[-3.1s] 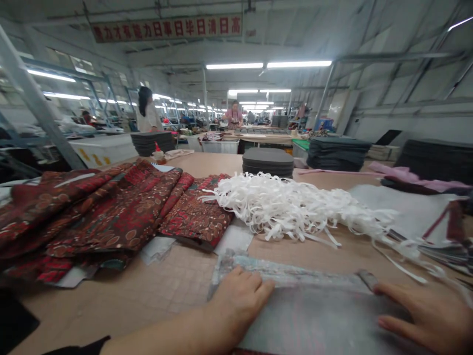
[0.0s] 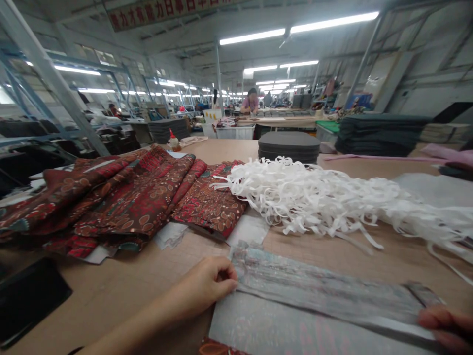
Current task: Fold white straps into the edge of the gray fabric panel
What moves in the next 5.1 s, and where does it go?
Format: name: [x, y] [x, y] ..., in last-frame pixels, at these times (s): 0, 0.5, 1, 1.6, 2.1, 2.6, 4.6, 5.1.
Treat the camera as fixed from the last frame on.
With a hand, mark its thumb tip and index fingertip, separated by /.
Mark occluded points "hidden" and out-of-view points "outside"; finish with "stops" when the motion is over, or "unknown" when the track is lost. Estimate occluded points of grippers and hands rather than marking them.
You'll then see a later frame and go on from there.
gray-backed red patterned fabric panel: [310, 335] [310, 335] [310, 335] [310, 335] [310, 335] [310, 335] outside outside
white strap: [333, 312] [324, 307] [319, 305] [320, 304] [330, 306] [347, 309] [343, 307] [443, 331]
left hand: [234, 284]/[233, 287] [231, 285]/[236, 282] [231, 286]/[236, 294] [229, 295]/[260, 293] [273, 302]/[284, 305] [320, 317]/[338, 318] [311, 307]/[318, 322] [413, 324]/[411, 327]

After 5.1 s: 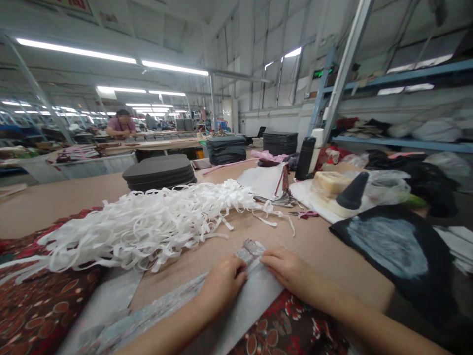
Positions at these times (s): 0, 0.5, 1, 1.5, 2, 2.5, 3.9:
gray-backed red patterned fabric panel: [240, 320] [236, 325] [220, 329] outside outside outside outside
left hand: [244, 273]/[246, 274] [241, 287]/[244, 283] [178, 330]/[199, 319] outside/[179, 335] outside outside outside
right hand: [271, 266]/[262, 268] [263, 267]/[256, 270] [263, 266]/[258, 275] [212, 323]/[207, 328] [173, 349]/outside outside outside

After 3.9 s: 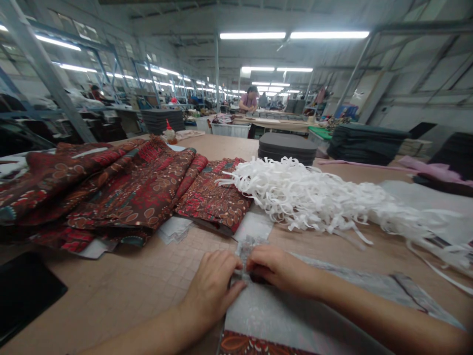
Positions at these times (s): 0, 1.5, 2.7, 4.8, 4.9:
gray-backed red patterned fabric panel: [310, 325] [347, 330] [375, 346] hidden hidden
white strap: hidden hidden hidden [313, 150] [335, 187]
right hand: [256, 270]/[251, 278] [434, 320]/[409, 315] [435, 305]/[432, 307] [328, 175]/[321, 177] [342, 186]/[338, 192]

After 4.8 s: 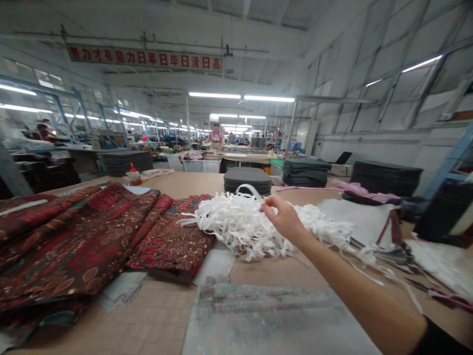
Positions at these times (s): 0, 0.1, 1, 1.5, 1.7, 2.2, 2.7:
white strap: [251, 189] [269, 218] [288, 248] [288, 266] [297, 261] [282, 286] [275, 299]
right hand: [264, 208]/[261, 210] [273, 216]/[271, 221] [297, 236]/[296, 242] [323, 278]/[316, 283] [345, 261]/[333, 260] [290, 297]/[303, 324] [326, 290]/[322, 291]

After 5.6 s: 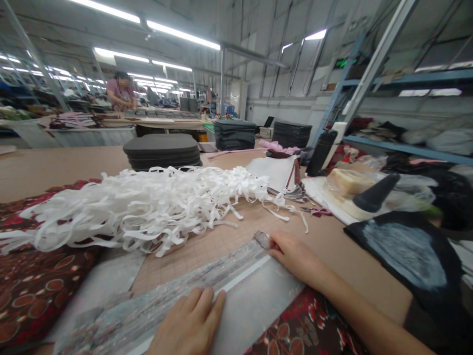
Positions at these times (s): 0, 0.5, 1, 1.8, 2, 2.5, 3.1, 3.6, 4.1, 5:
gray-backed red patterned fabric panel: [244, 316] [244, 316] [241, 305] [242, 309] [241, 312] [245, 310] [228, 317] [225, 322] [218, 330] [213, 336]
white strap: [225, 288] [218, 293] [230, 283] [265, 257] [267, 258] hidden hidden hidden hidden hidden
right hand: [275, 248]/[272, 252] [281, 263]/[269, 267] [288, 259]/[288, 262] [280, 250]/[272, 242] [278, 255]/[274, 262] [278, 263]/[270, 261] [262, 270]/[258, 276] [271, 275]/[259, 278] [197, 341]/[190, 339] [185, 337]/[180, 343]

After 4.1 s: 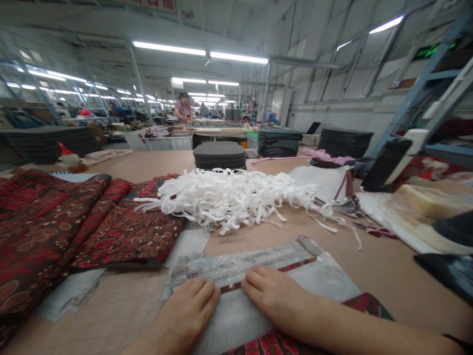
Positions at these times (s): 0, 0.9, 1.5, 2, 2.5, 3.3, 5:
gray-backed red patterned fabric panel: [259, 311] [245, 315] [243, 313] [240, 319] [245, 315] [243, 317] [273, 298]
left hand: [202, 303]/[221, 294] [188, 317]/[197, 307] [173, 313]/[178, 318] [172, 313]/[171, 318] [162, 341]/[177, 341] [174, 309]/[181, 304] [225, 291]/[233, 300]
right hand: [253, 299]/[247, 297] [242, 295]/[238, 297] [194, 318]/[193, 316] [201, 304]/[196, 308] [212, 299]/[178, 302] [184, 287]/[181, 296] [315, 269]/[306, 273]

